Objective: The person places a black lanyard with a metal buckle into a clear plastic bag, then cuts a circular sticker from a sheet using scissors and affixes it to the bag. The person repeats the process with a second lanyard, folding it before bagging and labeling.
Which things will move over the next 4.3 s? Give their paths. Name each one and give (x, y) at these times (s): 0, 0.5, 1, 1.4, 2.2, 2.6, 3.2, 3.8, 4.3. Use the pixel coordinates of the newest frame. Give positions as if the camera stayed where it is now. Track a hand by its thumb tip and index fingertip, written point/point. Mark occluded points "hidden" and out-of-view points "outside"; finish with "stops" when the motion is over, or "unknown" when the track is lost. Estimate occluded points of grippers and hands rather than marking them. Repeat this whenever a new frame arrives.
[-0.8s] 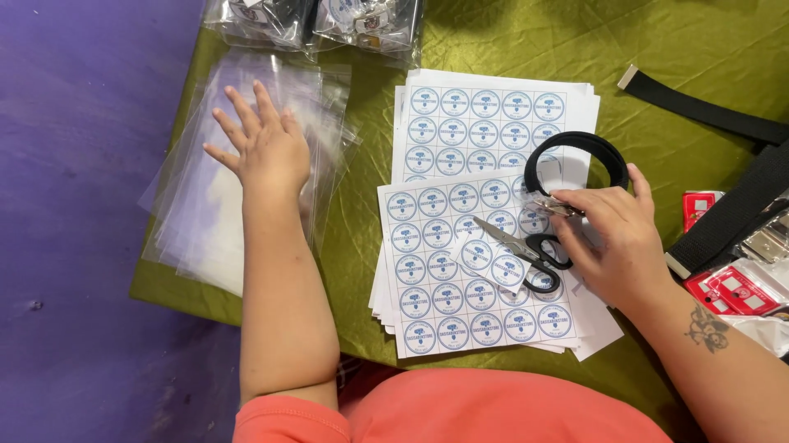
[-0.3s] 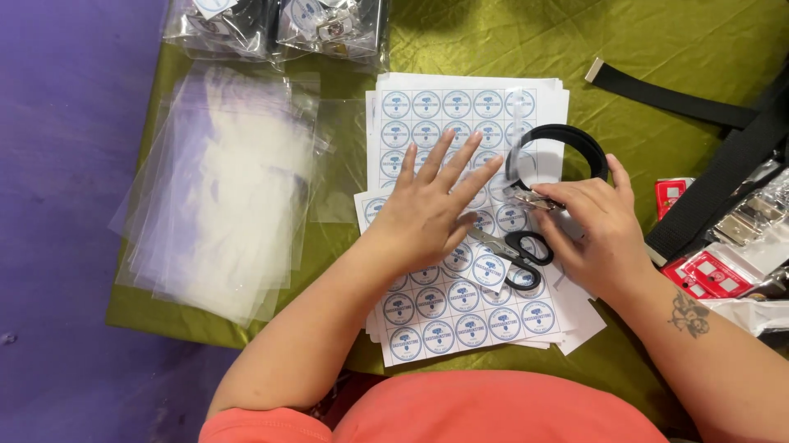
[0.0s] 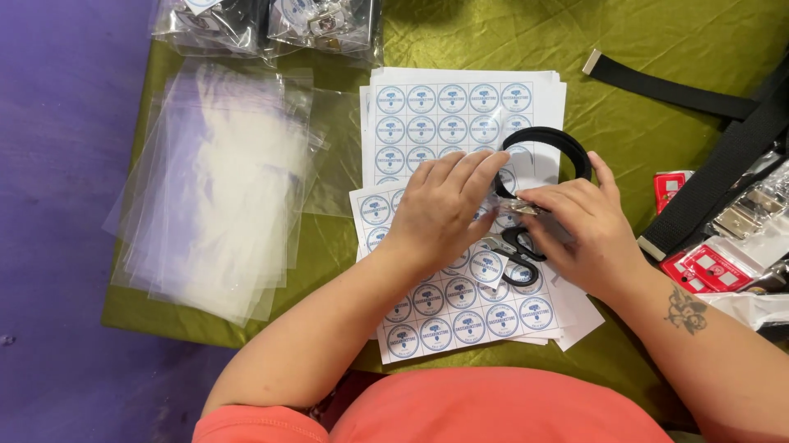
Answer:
coiled black lanyard with metal buckle: (542, 170) (538, 172) (526, 184) (526, 184) (564, 189) (571, 191) (532, 208) (553, 169) (548, 173)
clear plastic bag: (404, 155) (403, 160) (399, 163) (393, 164) (422, 127) (457, 106) (459, 121) (470, 109) (448, 138)
left hand: (497, 202)/(500, 156) (477, 178)/(473, 176) (453, 199)/(466, 197) (431, 198)/(445, 175) (483, 194)/(508, 168) (513, 224)/(536, 208) (486, 190)/(517, 173) (493, 197)/(514, 179) (528, 219)/(551, 209)
right hand: (529, 216)/(524, 197) (526, 217)/(523, 199) (517, 230)/(512, 210) (516, 229)/(511, 211) (549, 240)/(550, 221) (557, 248)/(557, 228) (533, 255)/(520, 243) (536, 213)/(536, 193) (531, 213)/(536, 192)

